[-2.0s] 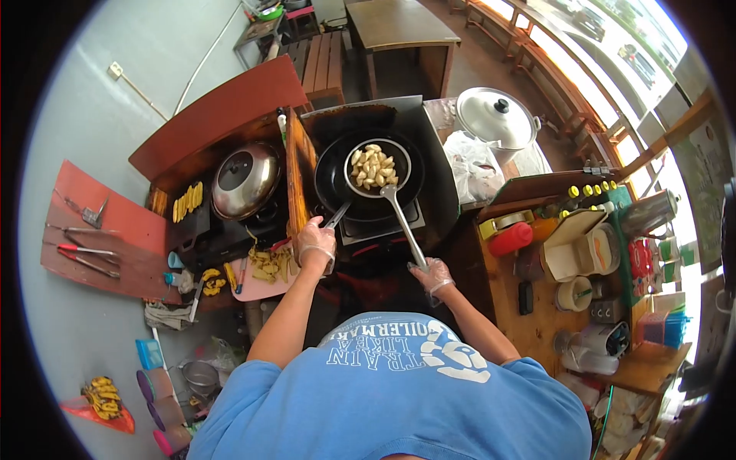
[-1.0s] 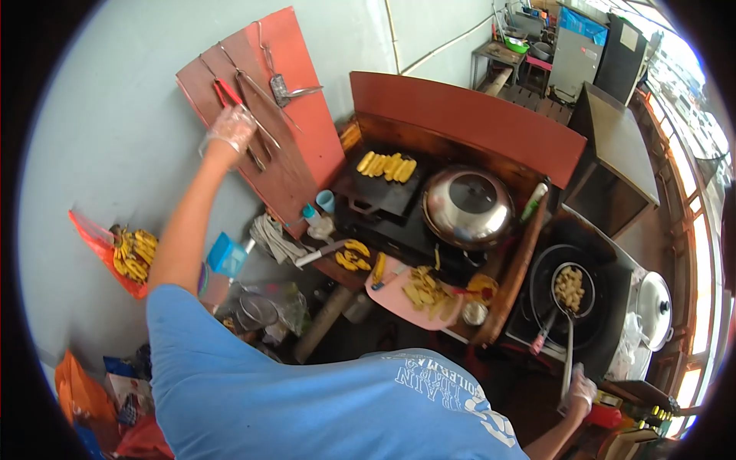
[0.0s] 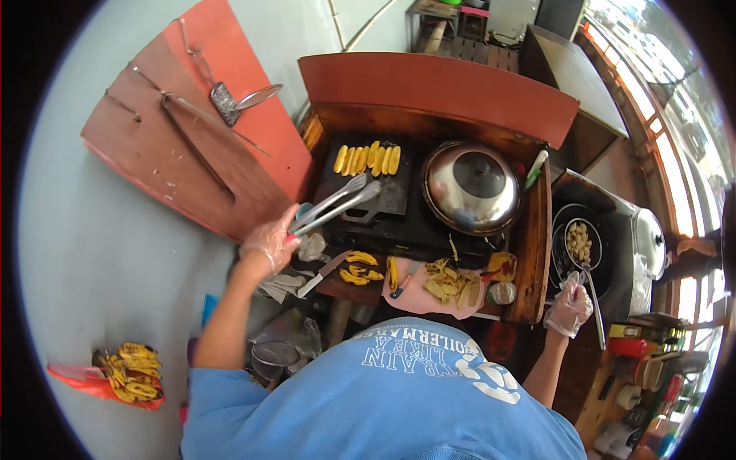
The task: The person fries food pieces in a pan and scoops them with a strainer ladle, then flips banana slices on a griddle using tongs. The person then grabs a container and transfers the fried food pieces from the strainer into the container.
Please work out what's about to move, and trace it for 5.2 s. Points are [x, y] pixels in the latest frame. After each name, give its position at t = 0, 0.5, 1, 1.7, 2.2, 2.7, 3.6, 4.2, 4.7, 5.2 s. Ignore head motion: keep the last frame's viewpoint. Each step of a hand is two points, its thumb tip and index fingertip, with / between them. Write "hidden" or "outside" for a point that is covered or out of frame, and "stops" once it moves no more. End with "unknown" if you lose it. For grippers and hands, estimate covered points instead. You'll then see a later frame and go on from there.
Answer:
red-handled metal tongs: [331, 208] [317, 199] [313, 168] [322, 192] [334, 183] [318, 180] [327, 190] [314, 199] [339, 188] [334, 187]
left hand: [296, 239]/[295, 208] [314, 215]/[319, 219] [304, 193]/[300, 190] [326, 216]/[327, 224] [331, 206]/[333, 212] [314, 206]/[309, 197] [330, 208]/[333, 210] [301, 227]/[297, 217] [340, 209]/[342, 214] [321, 207]/[316, 199]
right hand: [572, 278]/[567, 290] [540, 303]/[536, 314] [527, 309]/[524, 321] [519, 298]/[519, 313] [526, 317]/[522, 331] [515, 309]/[514, 328] [512, 309]/[511, 325] [510, 312]/[508, 332] [506, 312]/[506, 327] [509, 325]/[508, 338]

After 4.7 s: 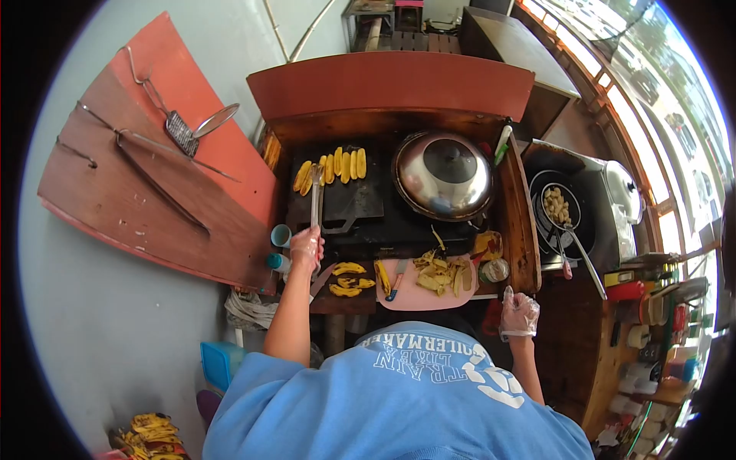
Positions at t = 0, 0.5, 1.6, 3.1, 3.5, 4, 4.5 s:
red-handled metal tongs: [316, 201] [303, 202] [338, 217] [351, 194] [341, 188] [341, 195] [292, 204]
banana slice: [345, 168] [345, 168] [347, 183] [338, 182] stops
left hand: [318, 223]/[320, 229] [298, 225]/[291, 218] [342, 241]/[342, 243] [357, 213]/[354, 216] [341, 218]/[335, 217] [341, 226]/[331, 225] [293, 231]/[286, 232]
right hand: [508, 288]/[511, 302] [513, 299]/[515, 312] [518, 307]/[518, 321] [530, 300]/[529, 315] [530, 296]/[533, 308] stops

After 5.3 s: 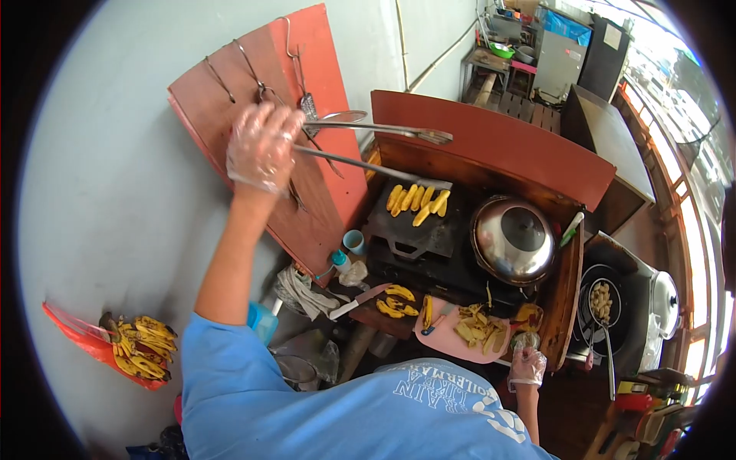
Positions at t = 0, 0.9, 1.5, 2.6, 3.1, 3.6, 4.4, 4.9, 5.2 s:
red-handled metal tongs: [351, 145] [271, 159] stops
translucent plastic container: hidden [199, 389] [221, 392] [223, 398] [222, 402] [272, 401] [567, 442] outside outside
round purple lid: hidden [187, 389] [203, 390] [205, 396] [205, 402] [260, 407] [590, 440] outside outside
left hand: [283, 126]/[296, 112] [287, 270]/[298, 255] [220, 405]/[236, 394] [206, 414]/[213, 398] [208, 417]/[214, 403] [270, 427]/[265, 413] outside/[603, 413] outside outside
right hand: [519, 346]/[522, 353] [470, 324]/[477, 327] [448, 323]/[458, 325] [456, 327]/[464, 328] [411, 332]/[424, 333] [423, 327]/[434, 329] [572, 459]/[572, 428] outside outside

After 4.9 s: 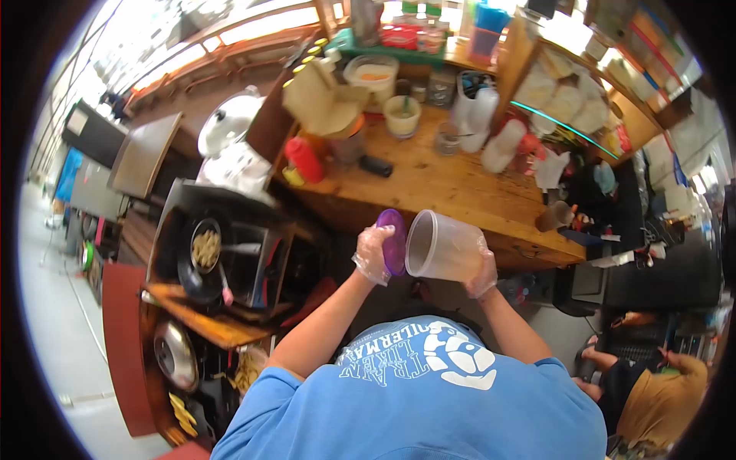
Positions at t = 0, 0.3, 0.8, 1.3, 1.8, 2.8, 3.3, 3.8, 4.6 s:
metal strainer ladle: [209, 247] [209, 247] [209, 247] [207, 247] [202, 251] [190, 259] stops
fried food pieces: [206, 247] [206, 247] [206, 247] [205, 248] [199, 251] [186, 258] stops
translucent plastic container: [444, 247] [496, 227] [454, 260] [411, 264] [446, 250] [435, 255] [437, 246] [425, 247] [430, 256]
round purple lid: [391, 242] [416, 178] [419, 163] stops
left hand: [387, 228]/[394, 224] [400, 172]/[412, 178] [246, 280]/[267, 272] [236, 261]/[237, 263] [234, 288]/[233, 286] [231, 309]/[221, 298] [229, 313]/[222, 304] [235, 320]/[226, 311] [229, 317]/[222, 308]
right hand: [483, 244]/[460, 231] [525, 232]/[501, 221] [452, 220]/[418, 240] [418, 215]/[398, 243] [463, 213]/[448, 224] [451, 219]/[436, 231] [453, 211]/[439, 224] [437, 209]/[425, 220] [441, 218]/[428, 229]

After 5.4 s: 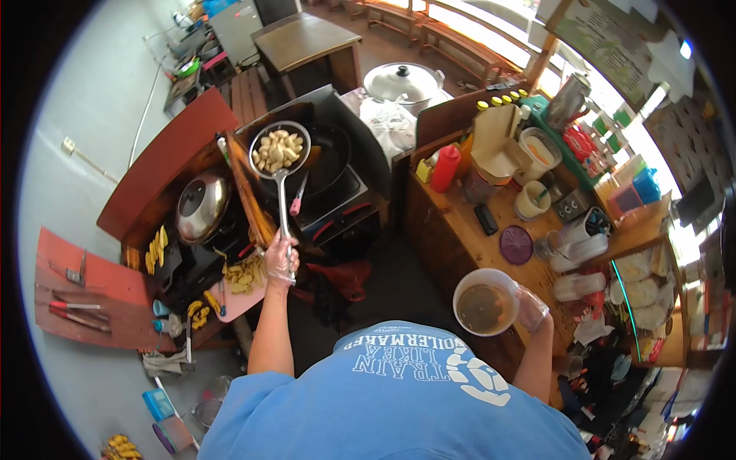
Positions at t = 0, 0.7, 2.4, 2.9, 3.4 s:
metal strainer ladle: [281, 154] [297, 160] hidden [288, 167] [270, 163]
fried food pieces: [278, 151] [296, 157] hidden [287, 162] [268, 157]
translucent plastic container: [488, 302] [485, 310] hidden [438, 249] [354, 172]
right hand: [517, 288]/[500, 279] [512, 313]/[505, 299] unknown

